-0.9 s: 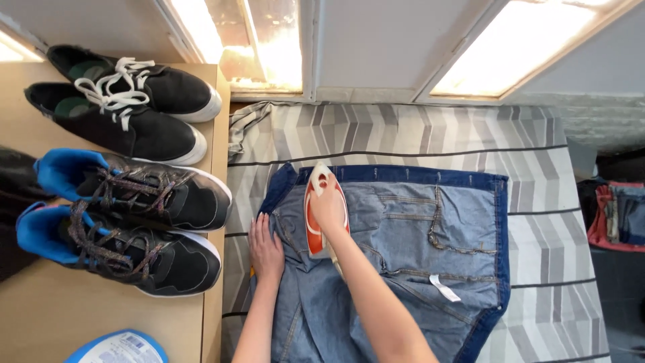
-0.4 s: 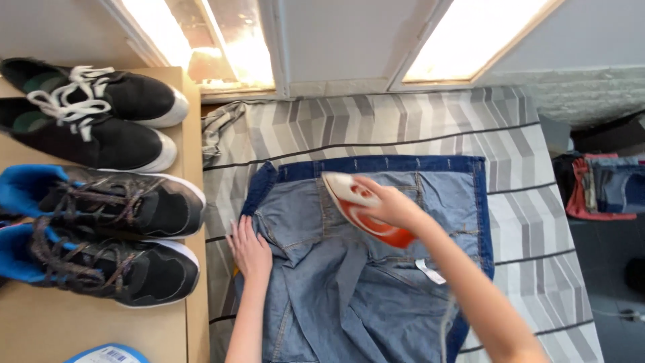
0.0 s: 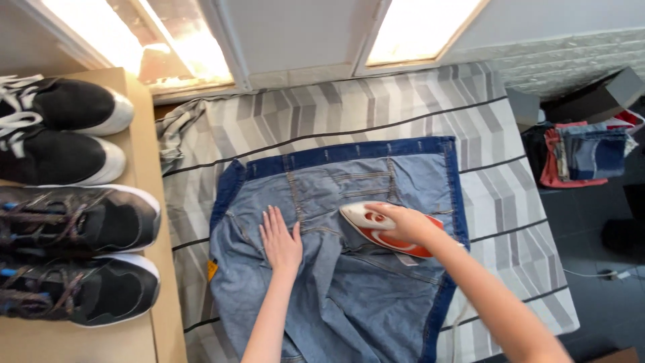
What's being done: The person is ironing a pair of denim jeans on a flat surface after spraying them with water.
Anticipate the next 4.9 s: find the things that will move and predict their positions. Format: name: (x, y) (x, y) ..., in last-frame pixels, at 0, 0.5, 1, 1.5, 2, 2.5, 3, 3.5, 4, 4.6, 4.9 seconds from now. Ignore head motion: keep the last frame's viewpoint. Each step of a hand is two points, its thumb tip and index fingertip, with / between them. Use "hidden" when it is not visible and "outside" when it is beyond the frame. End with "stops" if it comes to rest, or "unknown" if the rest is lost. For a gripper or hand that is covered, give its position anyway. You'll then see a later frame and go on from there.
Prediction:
orange and white steam iron: (391, 229) (393, 236) (431, 209) (460, 212) (539, 194) (541, 185) (533, 225) stops
inside-out blue denim garment: (333, 252) (333, 252) (333, 252) (333, 252) (333, 252) (333, 252) (332, 265) (351, 268) (386, 298) outside outside
left hand: (298, 224)/(277, 209) (295, 224)/(276, 206) (390, 247)/(382, 224) (392, 252)/(385, 229) (392, 255)/(383, 234) (402, 286)/(391, 265) (262, 358)/outside outside outside outside outside
right hand: (382, 233)/(364, 204) (386, 242)/(368, 214) (427, 196)/(434, 170) (467, 199)/(473, 176) (559, 187)/(575, 169) (553, 193)/(596, 182) (532, 243)/(564, 242) (429, 333)/(430, 313) outside/(337, 345) outside outside

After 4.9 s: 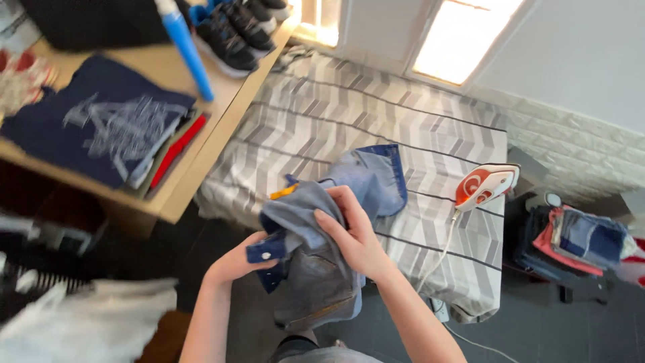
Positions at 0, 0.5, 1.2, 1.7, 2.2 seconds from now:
inside-out blue denim garment: (324, 234) (273, 360) outside outside (227, 351)
left hand: (282, 261)/(278, 245) outside outside outside outside
right hand: (318, 212)/(314, 200) outside outside/(179, 360) (242, 332)/(228, 322) outside

